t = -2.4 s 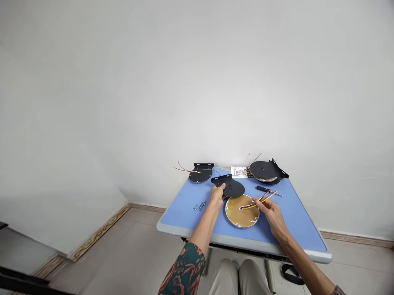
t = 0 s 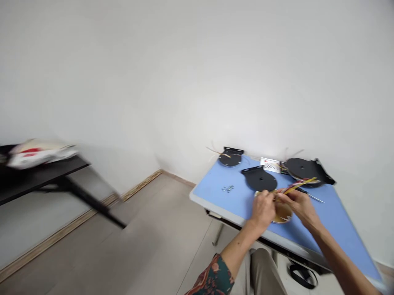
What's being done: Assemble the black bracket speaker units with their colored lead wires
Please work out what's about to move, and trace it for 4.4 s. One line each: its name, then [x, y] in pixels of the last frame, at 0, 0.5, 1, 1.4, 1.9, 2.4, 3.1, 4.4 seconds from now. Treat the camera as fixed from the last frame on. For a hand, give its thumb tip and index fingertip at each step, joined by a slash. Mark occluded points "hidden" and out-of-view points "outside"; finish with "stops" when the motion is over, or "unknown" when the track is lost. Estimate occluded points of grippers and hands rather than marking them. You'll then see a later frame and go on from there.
gold speaker disc: [280, 208] [283, 211] [284, 210] [284, 208] [286, 208] [290, 210] [294, 216] [294, 216]
bundle of colored lead wires: [292, 188] [283, 183] [286, 185] [288, 186] [288, 186] [291, 185] [293, 184] [293, 197]
left hand: [271, 201]/[275, 202] [271, 203]/[274, 207] [272, 205]/[276, 201] [271, 207]/[276, 203] [271, 208]/[275, 205] [277, 203]/[279, 210] [288, 197]/[290, 205] [300, 191]/[293, 191]
right hand: [277, 194]/[276, 195] [286, 181]/[281, 184] [293, 176]/[288, 180] [296, 176]/[293, 180] [295, 176]/[291, 180] [295, 179]/[287, 182] [296, 179]/[292, 185] [294, 192]/[289, 201]

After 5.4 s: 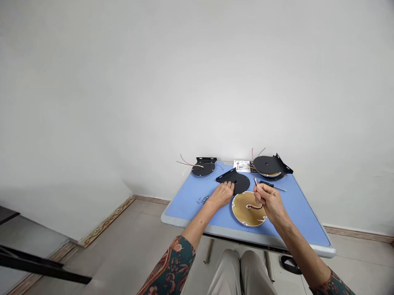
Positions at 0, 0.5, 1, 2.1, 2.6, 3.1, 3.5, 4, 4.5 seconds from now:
black round bracket plate: [235, 180] [238, 180] [230, 170] [234, 185] [235, 187] [234, 186] [240, 189] [245, 196] [252, 199]
bundle of colored lead wires: [260, 197] [260, 197] [260, 196] [239, 191] [238, 191] [237, 192] [237, 189] [241, 191] [250, 192]
left hand: [229, 190]/[234, 186] [231, 191]/[235, 179] [228, 175]/[231, 175] [227, 190]/[227, 181] [229, 190]/[228, 185] [229, 191]/[227, 190] [232, 199]/[238, 194] [237, 209]/[249, 201] [240, 216]/[255, 208]
right hand: [256, 185]/[255, 193] [257, 186]/[255, 194] [256, 184]/[255, 192] [238, 191]/[237, 196] [238, 192]/[235, 198] [237, 194]/[234, 198] [239, 194]/[242, 205] [245, 201]/[245, 197] [253, 200]/[255, 184]

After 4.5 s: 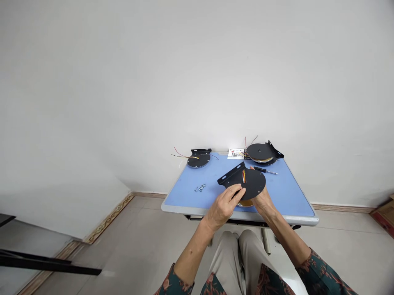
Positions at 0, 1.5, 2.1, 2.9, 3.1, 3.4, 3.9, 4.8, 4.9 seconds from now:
black round bracket plate: [245, 182] [243, 194] [241, 193] [244, 191] [244, 190] [245, 191] stops
bundle of colored lead wires: [244, 176] [237, 194] [237, 186] [241, 178] [240, 177] [241, 177] [242, 170] [244, 177] [244, 178]
left hand: [234, 198]/[247, 189] [235, 192]/[239, 191] [238, 182]/[238, 186] [236, 162]/[236, 166] [236, 163]/[236, 166] [237, 164]/[237, 167] [246, 164]/[244, 170] [242, 174]/[241, 171] [243, 175]/[242, 172]
right hand: [246, 183]/[248, 169] [244, 196]/[249, 185] [248, 193]/[248, 180] [254, 188]/[255, 178] [255, 189]/[255, 180] [256, 190]/[256, 185] [241, 177]/[238, 172] [245, 180]/[241, 183] [245, 180]/[240, 183]

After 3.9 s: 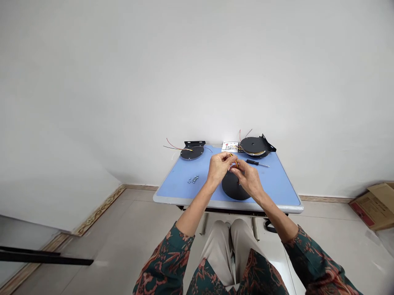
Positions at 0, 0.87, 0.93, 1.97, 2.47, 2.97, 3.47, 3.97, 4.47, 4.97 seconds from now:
bundle of colored lead wires: [235, 161] [236, 168] [237, 170] [237, 172] [235, 174] [232, 177] stops
left hand: [238, 156]/[236, 161] [234, 166]/[234, 163] [235, 167]/[235, 163] [229, 171]/[226, 168] [225, 169]/[224, 172] [226, 172]/[223, 175] [232, 174]/[228, 178] [233, 175]/[229, 177] [233, 174]/[232, 175] [234, 176]/[233, 176]
right hand: [234, 168]/[231, 164] [237, 171]/[233, 174] [237, 171]/[233, 174] [239, 174]/[235, 178] [237, 177]/[235, 182] [235, 179]/[233, 185] [234, 181]/[233, 188] [236, 177]/[235, 186] [239, 176]/[237, 184] [235, 179]/[236, 188]

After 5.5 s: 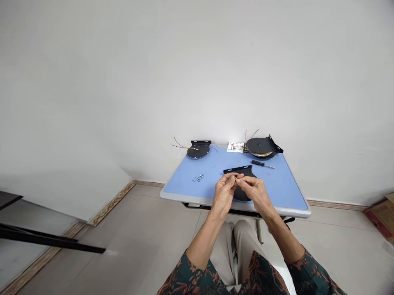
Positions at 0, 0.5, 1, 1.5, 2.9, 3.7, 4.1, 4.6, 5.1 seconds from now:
bundle of colored lead wires: [236, 178] [238, 179] [239, 179] [239, 179] [240, 181] [239, 184] [237, 186] [237, 186] [237, 183]
left hand: [236, 176]/[236, 176] [238, 177]/[238, 175] [238, 177]/[237, 177] [238, 180]/[236, 179] [241, 181]/[237, 179] [240, 187]/[237, 183] [238, 188]/[234, 184] [238, 190]/[235, 187] [238, 188]/[235, 187]

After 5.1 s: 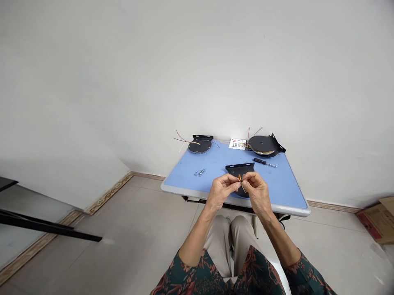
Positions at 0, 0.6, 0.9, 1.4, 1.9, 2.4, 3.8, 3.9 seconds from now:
bundle of colored lead wires: [241, 179] [235, 176] [233, 175] [238, 171] [248, 163] [251, 164] [258, 166] [258, 166]
left hand: [243, 184]/[239, 184] [233, 176]/[230, 176] [234, 176]/[232, 177] [242, 177]/[239, 178] [247, 174]/[245, 174] [244, 181]/[246, 180] stops
right hand: [242, 181]/[245, 181] [241, 185]/[241, 177] [239, 182]/[234, 178] [241, 178]/[241, 175] [244, 163]/[245, 166] [248, 158]/[249, 162] [243, 170]/[247, 179] [244, 170]/[248, 180]

